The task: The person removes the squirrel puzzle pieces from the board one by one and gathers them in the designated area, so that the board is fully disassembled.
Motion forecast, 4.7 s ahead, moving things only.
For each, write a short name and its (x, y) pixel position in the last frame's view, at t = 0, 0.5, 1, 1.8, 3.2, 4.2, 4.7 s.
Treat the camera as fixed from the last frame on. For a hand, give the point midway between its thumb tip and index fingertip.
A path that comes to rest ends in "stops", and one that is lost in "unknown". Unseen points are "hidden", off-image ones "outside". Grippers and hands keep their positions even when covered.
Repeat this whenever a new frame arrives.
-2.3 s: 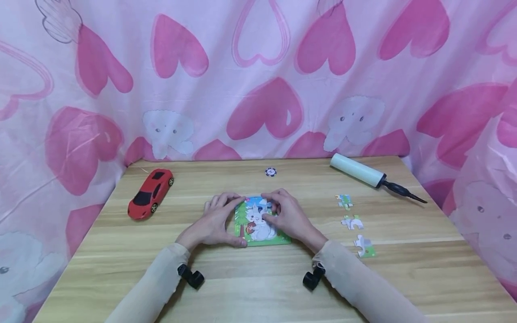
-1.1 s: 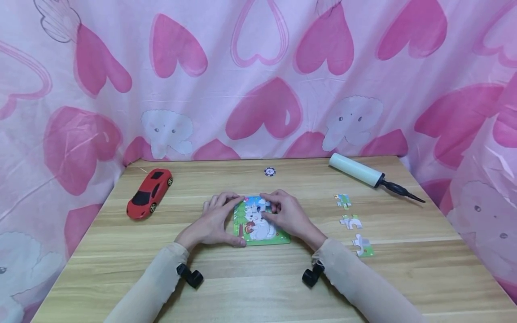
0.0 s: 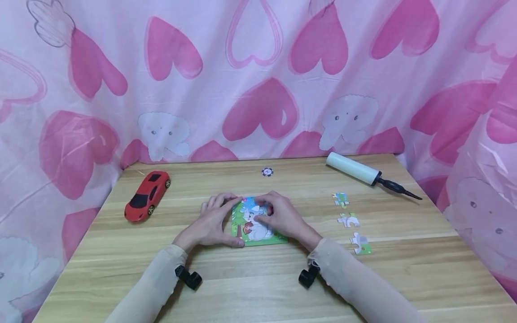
blue sky and ear puzzle piece: (256, 206) (257, 208) (277, 190) (316, 186) (313, 201) stops
right hand: (254, 210) (257, 211) (280, 192) (320, 187) (317, 202) (316, 190) (302, 184)

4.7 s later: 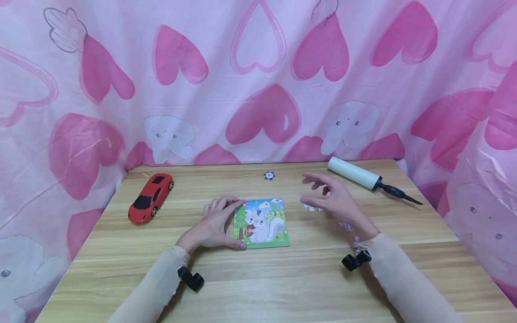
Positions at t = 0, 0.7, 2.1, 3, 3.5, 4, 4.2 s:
right hand: (303, 187) (265, 199) (258, 223) (260, 219) (261, 218) (262, 216) (264, 213)

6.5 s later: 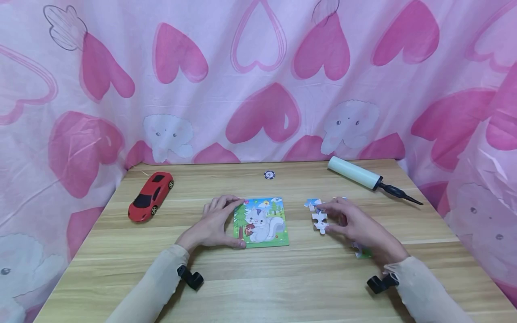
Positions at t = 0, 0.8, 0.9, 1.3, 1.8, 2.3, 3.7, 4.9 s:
right hand: (322, 219) (323, 222) (323, 222) (322, 221) (318, 212) (306, 204) (261, 229) (258, 238)

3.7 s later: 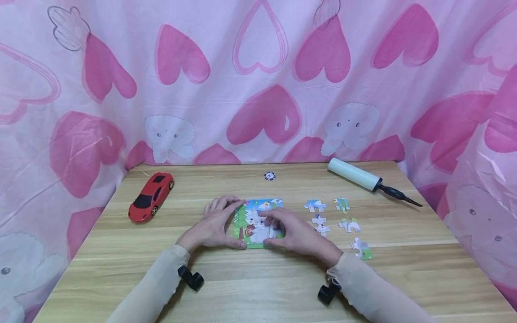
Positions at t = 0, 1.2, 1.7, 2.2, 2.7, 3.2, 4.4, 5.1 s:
white squirrel body puzzle piece: (261, 236) (261, 235) (262, 233) (269, 221) (293, 207) (320, 219) (331, 251) (334, 249)
right hand: (261, 230) (259, 238) (260, 236) (267, 224) (293, 209) (320, 220) (330, 253) (328, 248)

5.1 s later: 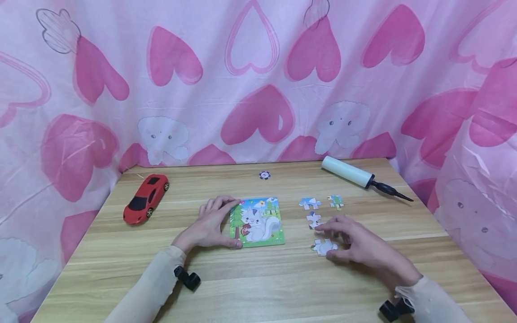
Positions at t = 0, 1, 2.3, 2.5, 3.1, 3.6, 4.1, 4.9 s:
right hand: (322, 244) (287, 196) (241, 208) (241, 211) (240, 213) (240, 213) (241, 212) (243, 209)

